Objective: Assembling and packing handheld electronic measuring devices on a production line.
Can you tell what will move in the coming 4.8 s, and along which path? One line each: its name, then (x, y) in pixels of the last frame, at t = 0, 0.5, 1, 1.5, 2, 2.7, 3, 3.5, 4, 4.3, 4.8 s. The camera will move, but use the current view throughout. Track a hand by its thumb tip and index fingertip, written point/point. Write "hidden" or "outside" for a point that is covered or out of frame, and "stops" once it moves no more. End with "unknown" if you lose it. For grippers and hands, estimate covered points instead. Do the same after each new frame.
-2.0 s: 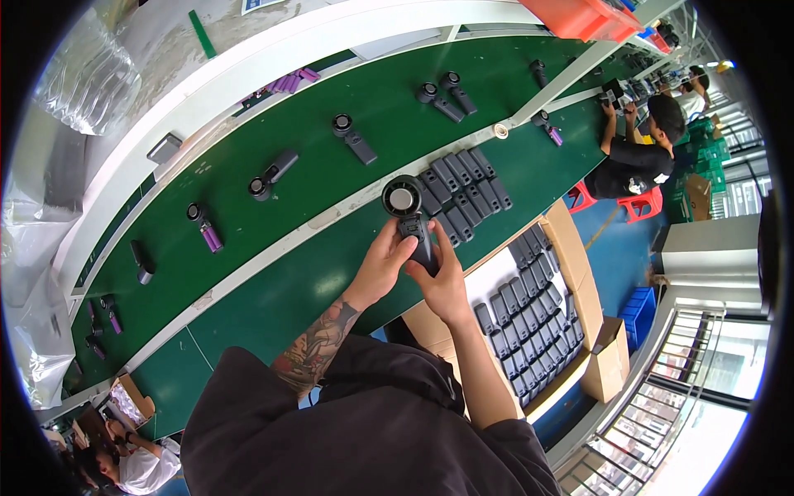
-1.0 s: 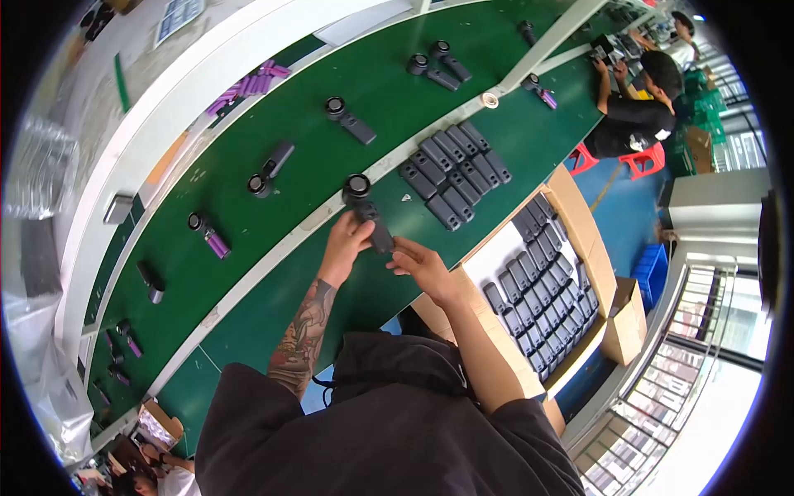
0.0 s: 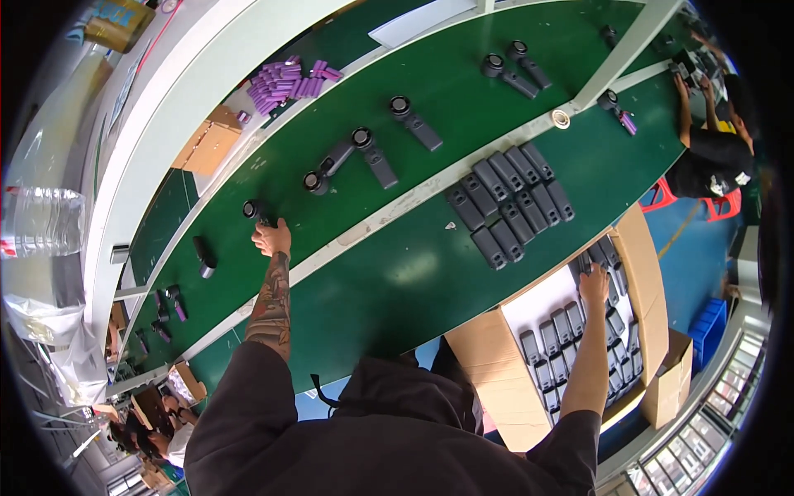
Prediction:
handheld fan with purple batteries: (258, 218) (273, 229) (345, 254) (423, 236) (428, 239) (310, 185) (283, 211) (289, 225) stops
black plastic handle cover: (586, 264) (603, 292) (508, 275) (453, 253) (454, 255) hidden hidden hidden hidden hidden hidden
handheld fan with purple batteries: (203, 257) (203, 257) (203, 257) (203, 257) (203, 257) (203, 257) (203, 257) (203, 257) (250, 218) (247, 219) (295, 252)
black plastic handle cover: hidden hidden hidden hidden hidden (572, 257) (553, 249) (586, 264) (614, 356) (582, 361) (481, 306)
left hand: (278, 220)/(265, 221) (302, 224)/(299, 216) (395, 223)/(412, 216) (432, 238)/(449, 217) (458, 264)/(455, 227) (330, 185)/(327, 184) (294, 212)/(294, 214) (266, 247)/(251, 246) (276, 213)/(273, 223) (276, 210)/(271, 217) (287, 228)/(303, 214)
right hand: (586, 277)/(594, 265) (607, 291)/(610, 276) (529, 273)/(516, 253) (450, 275)/(455, 244) (455, 280)/(461, 251) (560, 273)/(564, 261) (561, 275)/(567, 257) (588, 277)/(594, 267) (627, 364)/(616, 351) (592, 371)/(584, 357) (491, 317)/(482, 292)

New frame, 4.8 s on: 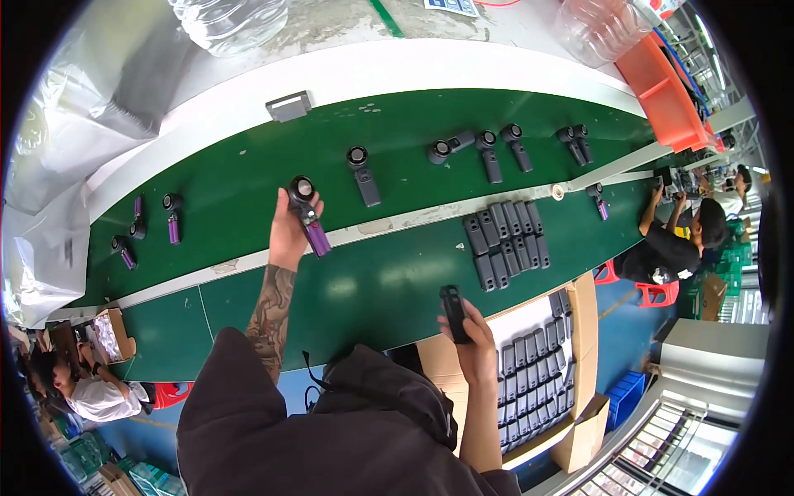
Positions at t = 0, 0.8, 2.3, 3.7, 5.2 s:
handheld fan with purple batteries: (308, 215) (410, 252) (390, 91) stops
black plastic handle cover: (455, 314) (420, 281) hidden hidden hidden
white packing sheet: hidden hidden (227, 359) (242, 342) (448, 485)
left hand: (280, 195)/(296, 188) (413, 248)/(420, 224) (397, 427)/(401, 426) (462, 367)/(465, 359) (377, 443)/(375, 434)
right hand: (465, 324)/(457, 303) (413, 294)/(426, 268) (379, 176)/(373, 168) (262, 316)/(258, 314) outside

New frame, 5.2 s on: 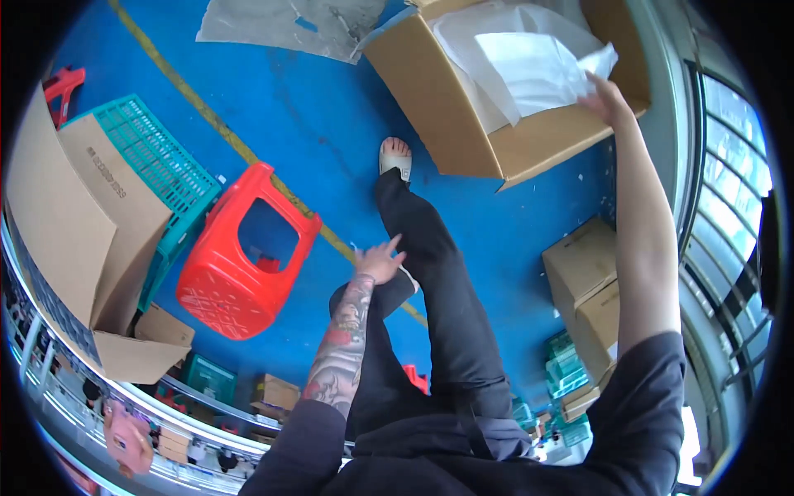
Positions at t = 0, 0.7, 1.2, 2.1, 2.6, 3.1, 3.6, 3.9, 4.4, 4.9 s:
white packing sheet: (541, 71) (566, 85) stops
red plastic stool: (246, 258) (246, 258) (255, 270) (266, 302) (296, 274) (268, 328) stops
cardboard box of black covers: (68, 248) (68, 248) (68, 248) (68, 248) (68, 248) (68, 248) (94, 232) (83, 246) (110, 221) (117, 213)
left hand: (405, 234)/(399, 221) (324, 268)/(316, 270) (298, 261)/(293, 274) (300, 309)/(301, 301) (323, 293)/(323, 290) (273, 328)/(262, 327) (173, 301)/(161, 300) (122, 286)/(119, 280) (99, 143)/(98, 137) (91, 154)/(88, 150)
right hand: (588, 71)/(589, 86) (360, 218)/(351, 206) (311, 196)/(307, 165) (309, 268)/(309, 244) (296, 244)/(290, 234) (208, 248)/(227, 236) (228, 221)/(243, 219) (234, 237)/(241, 233) (237, 259)/(238, 249) (231, 256)/(234, 247)

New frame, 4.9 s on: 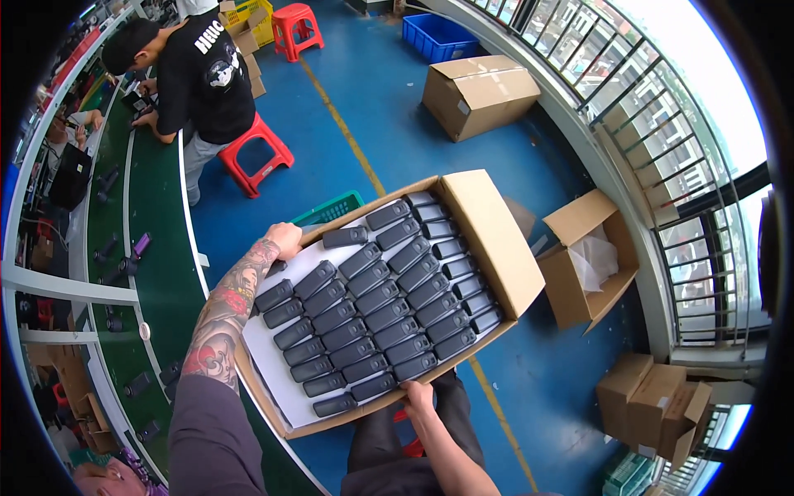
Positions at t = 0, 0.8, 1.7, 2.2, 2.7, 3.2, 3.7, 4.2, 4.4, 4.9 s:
cardboard box of black covers: (378, 304) (427, 252) (449, 257) (417, 278) (401, 248) (394, 232) (392, 249) (399, 233) (398, 212) (407, 225)
left hand: (297, 249)/(289, 243) (317, 273)/(299, 285) (487, 350)/(491, 359) (496, 340)/(503, 350) (489, 305)/(500, 312) (461, 304)/(474, 313) (422, 338)/(441, 343) (420, 321)/(419, 325) (433, 309)/(421, 322) (424, 330)/(407, 338)
right hand: (404, 384)/(404, 379) (529, 252)/(521, 250) (469, 159)/(460, 162) (397, 168)/(385, 174) (366, 149)/(354, 156) (361, 136)/(354, 143) (361, 144)/(352, 150) (370, 138)/(364, 141) (380, 124)/(375, 128) (380, 129)/(376, 129)

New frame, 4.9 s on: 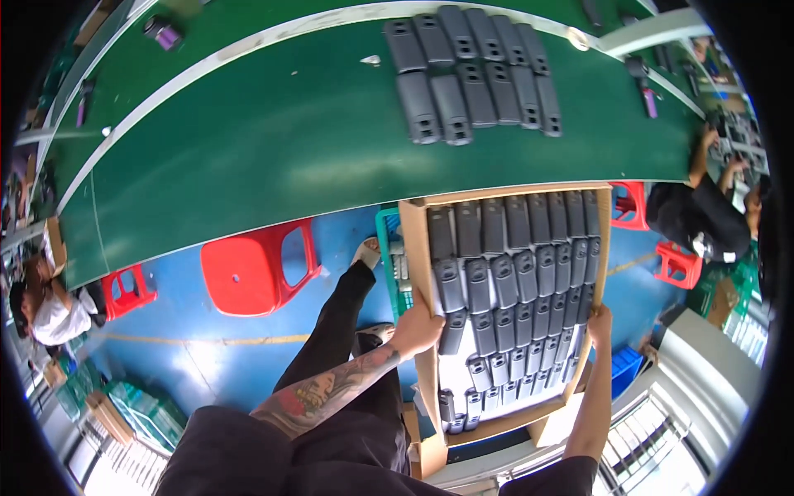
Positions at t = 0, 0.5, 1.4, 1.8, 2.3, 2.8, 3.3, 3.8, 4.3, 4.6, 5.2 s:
red plastic stool: (257, 268) (257, 268) (227, 261) (249, 278) (286, 306) (284, 279) (295, 254) (306, 232) (289, 240) stops
cardboard box of black covers: (511, 308) (497, 294) (499, 282) (517, 303) (512, 287) (487, 283) (514, 271) (477, 269) (484, 288) stops
black plastic handle cover: hidden hidden hidden hidden hidden hidden hidden hidden (579, 178) (580, 185) (560, 170)
left hand: (434, 318)/(419, 290) (419, 314)/(407, 296) (295, 253)/(298, 241) (278, 251)/(292, 253) (289, 273)/(302, 281) (278, 262)/(282, 270) (309, 246)/(309, 250) (313, 223)/(311, 224) (268, 150)/(292, 142) outside outside
right hand: (595, 311)/(594, 305) (592, 304)/(599, 289) (420, 309)/(428, 276) (419, 355)/(433, 328) (430, 342)/(446, 314) (435, 330)/(458, 301) (433, 325)/(457, 294) (429, 308)/(445, 286) (582, 182)/(584, 178) (577, 200)/(583, 202) (580, 170)/(572, 149)

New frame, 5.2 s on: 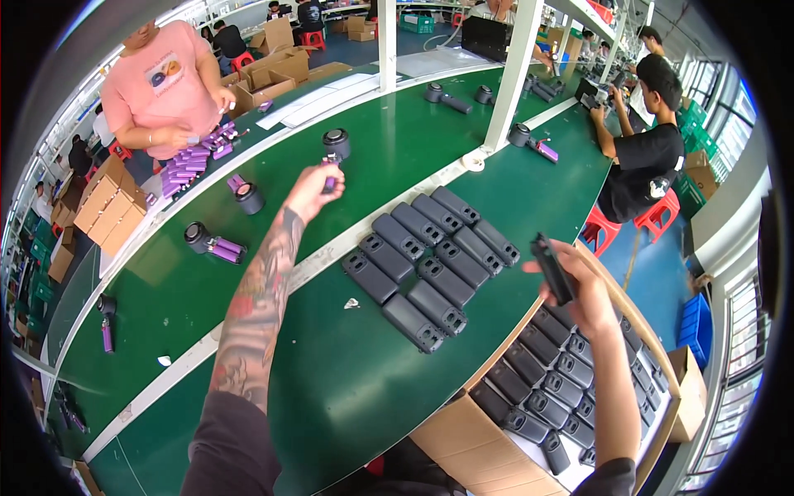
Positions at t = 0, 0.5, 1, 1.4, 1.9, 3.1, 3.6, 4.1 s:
handheld fan with purple batteries: (334, 159) (289, 259) (270, 258) (279, 258) (344, 236) (344, 171) stops
black plastic handle cover: (552, 269) (323, 271) (299, 273) (309, 274) (369, 263) (350, 182) stops
handheld fan with purple batteries: (246, 195) (246, 195) (246, 195) (246, 195) (246, 195) (277, 231) (284, 277) (281, 300)
black plastic handle cover: hidden hidden hidden hidden hidden (560, 274) (584, 257) (350, 269)
left hand: (340, 161)/(337, 164) (309, 243)/(327, 232) (324, 254)/(331, 234) (339, 265)/(329, 229) (294, 209)/(286, 191) (238, 201)/(272, 198) (307, 230)/(314, 216) (326, 247)/(329, 218)
right hand: (563, 255)/(545, 243) (347, 265)/(348, 234) (331, 274)/(333, 235) (339, 285)/(342, 242) (380, 240)/(372, 238) (568, 274)/(561, 259) (587, 272)/(584, 247) (368, 293)/(360, 258)

